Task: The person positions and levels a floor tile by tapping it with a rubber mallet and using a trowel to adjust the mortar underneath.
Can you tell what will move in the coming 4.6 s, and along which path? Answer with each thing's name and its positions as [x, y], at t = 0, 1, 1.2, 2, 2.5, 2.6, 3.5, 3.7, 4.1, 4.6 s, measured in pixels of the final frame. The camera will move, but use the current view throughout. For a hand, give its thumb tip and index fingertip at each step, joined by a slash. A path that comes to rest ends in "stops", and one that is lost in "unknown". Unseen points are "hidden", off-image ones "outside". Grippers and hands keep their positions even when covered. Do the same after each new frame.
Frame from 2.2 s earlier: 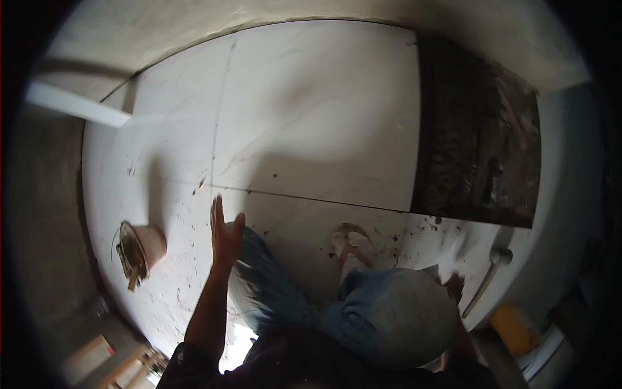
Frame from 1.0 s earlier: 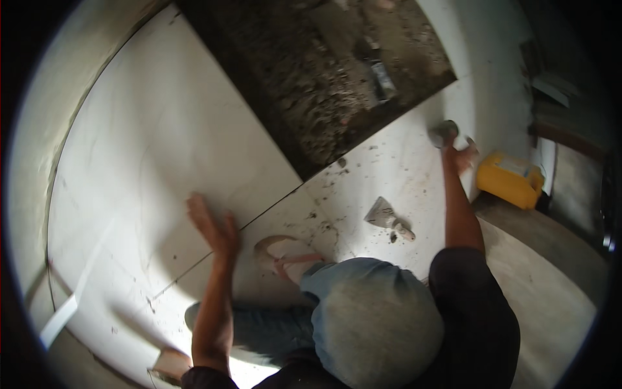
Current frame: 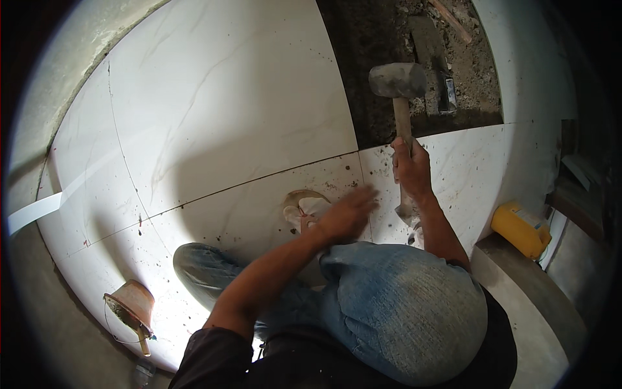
rubber mallet with wooden handle: [400, 103] [388, 90] [359, 63] [267, 40] [269, 26] [257, 28] [296, 38] [284, 32] [300, 13] [299, 29]
left hand: [366, 220]/[378, 199] [167, 160]/[143, 165] [152, 178]/[134, 188] [170, 179]/[151, 194] [225, 159]/[195, 151] [211, 156]/[184, 147] [147, 28]/[135, 27] [146, 30]/[137, 28] [146, 33]/[137, 32] [137, 38]/[118, 47]
right hand: [397, 139]/[392, 150] [391, 116]/[386, 131] [362, 109]/[358, 109] [292, 90]/[302, 93] [299, 60]/[308, 71] [289, 61]/[302, 72] [312, 79]/[326, 90] [302, 69]/[321, 77] [306, 51]/[325, 63] [303, 60]/[322, 71]

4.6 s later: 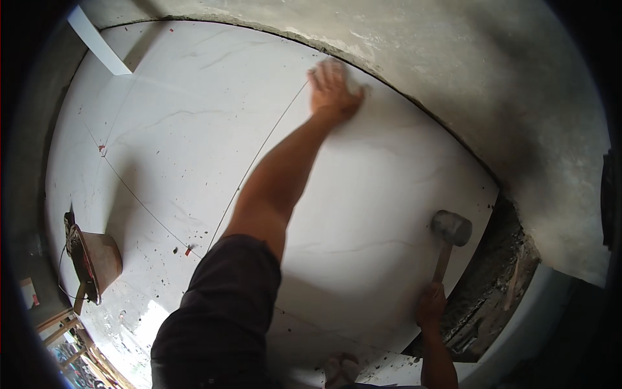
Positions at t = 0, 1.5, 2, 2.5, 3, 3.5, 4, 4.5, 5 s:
rubber mallet with wooden handle: [447, 245] [391, 195] [410, 185] [445, 194] [455, 244] [418, 257] [401, 260] [409, 238] [391, 245]
left hand: [364, 86]/[338, 61] [334, 146]/[313, 115] unknown
right hand: [434, 282]/[429, 288] [421, 223]/[429, 230] [416, 224]/[423, 234] [421, 233]/[426, 241] [423, 258]/[422, 241] [414, 273]/[416, 266] [413, 280]/[413, 271] [424, 271]/[429, 268] [413, 269]/[421, 271]

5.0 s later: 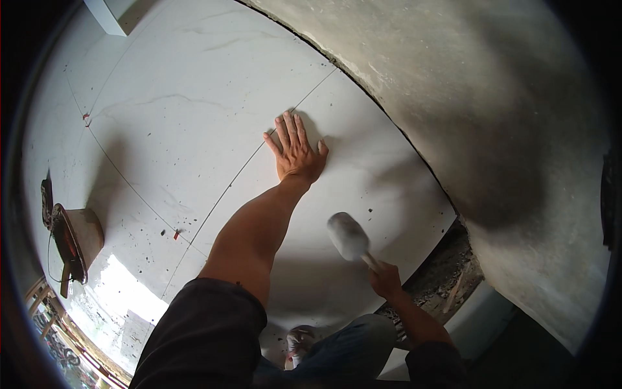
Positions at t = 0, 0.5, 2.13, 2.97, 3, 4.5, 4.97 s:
rubber mallet with wooden handle: [355, 245] [363, 269] [390, 258] [410, 320] [406, 322] [419, 291] [421, 287]
right hand: [370, 269]/[376, 271] [372, 286]/[374, 282] [361, 287]/[360, 293] [374, 335]/[368, 337] [375, 340]/[368, 342] [404, 307]/[393, 310] [382, 308]/[385, 306]

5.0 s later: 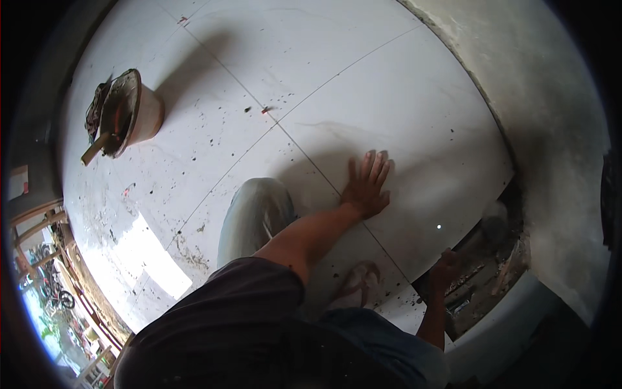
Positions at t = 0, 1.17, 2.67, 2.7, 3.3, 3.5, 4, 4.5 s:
rubber mallet with wooden handle: [485, 229] [439, 217] [474, 231] [472, 230] [464, 252] [468, 251] [474, 252] [468, 262]
left hand: [387, 191]/[384, 159] [451, 84]/[450, 65] [481, 121]/[482, 103] [479, 120]/[480, 102] [406, 144]/[400, 113] unknown
right hand: [447, 251]/[447, 254] [424, 250]/[419, 260] [437, 265]/[439, 266] [437, 266]/[438, 267] [451, 272]/[436, 276] [456, 273]/[441, 276] [461, 272]/[445, 276] [445, 275]/[440, 280]

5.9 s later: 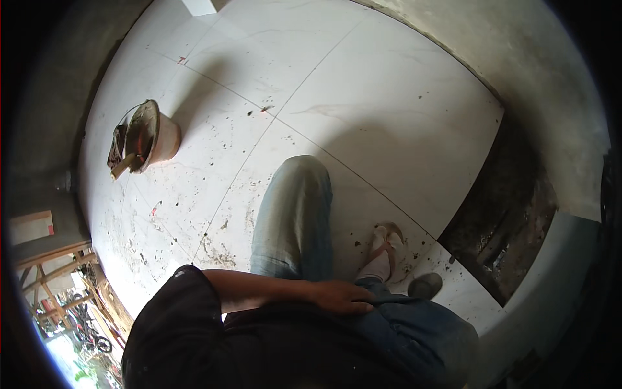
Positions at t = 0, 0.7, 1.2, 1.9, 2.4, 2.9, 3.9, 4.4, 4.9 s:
rubber mallet with wooden handle: [425, 288] [481, 199] [430, 159] [454, 157] [442, 140] [455, 146] [471, 156] [450, 131] [444, 132]
left hand: [371, 307]/[375, 298] [402, 179]/[398, 151] [399, 181]/[396, 150] unknown
right hand: [433, 319]/[435, 327] [466, 245]/[470, 248] [435, 192]/[439, 201] [454, 196]/[454, 207] [450, 183]/[450, 190] [454, 185]/[455, 190] [458, 159]/[460, 168] [457, 153]/[457, 163] [450, 155]/[449, 164]

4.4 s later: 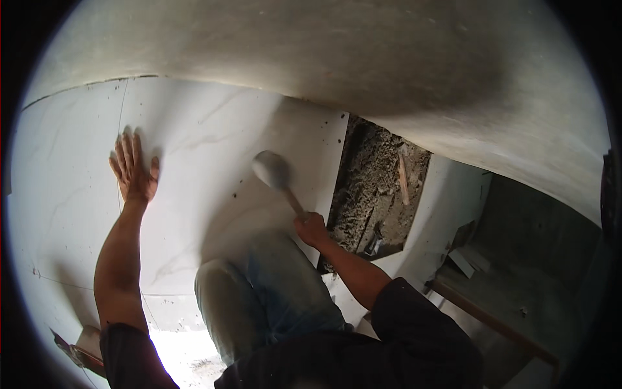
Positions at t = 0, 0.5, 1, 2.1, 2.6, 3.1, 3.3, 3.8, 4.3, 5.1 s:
rubber mallet with wooden handle: [281, 182] [275, 188] [307, 184] [294, 200] [323, 174] [349, 162] [338, 166] [341, 167] [344, 177] [263, 174]
left hand: [150, 156]/[134, 132] [146, 154]/[127, 132] [152, 151]/[132, 127] [156, 114]/[130, 97] [163, 132]/[133, 126] [164, 272]/[146, 286] [166, 278]/[150, 293] [164, 257]/[138, 261] [161, 262]/[139, 274] [155, 240]/[129, 245]
right hand: [297, 215]/[301, 218] [291, 221]/[293, 222] [300, 221]/[305, 225] [305, 224]/[310, 224] [312, 216]/[320, 217] [326, 216]/[326, 210] [321, 215]/[324, 210] [324, 219]/[326, 214] [318, 219]/[321, 208] [298, 201]/[301, 197]

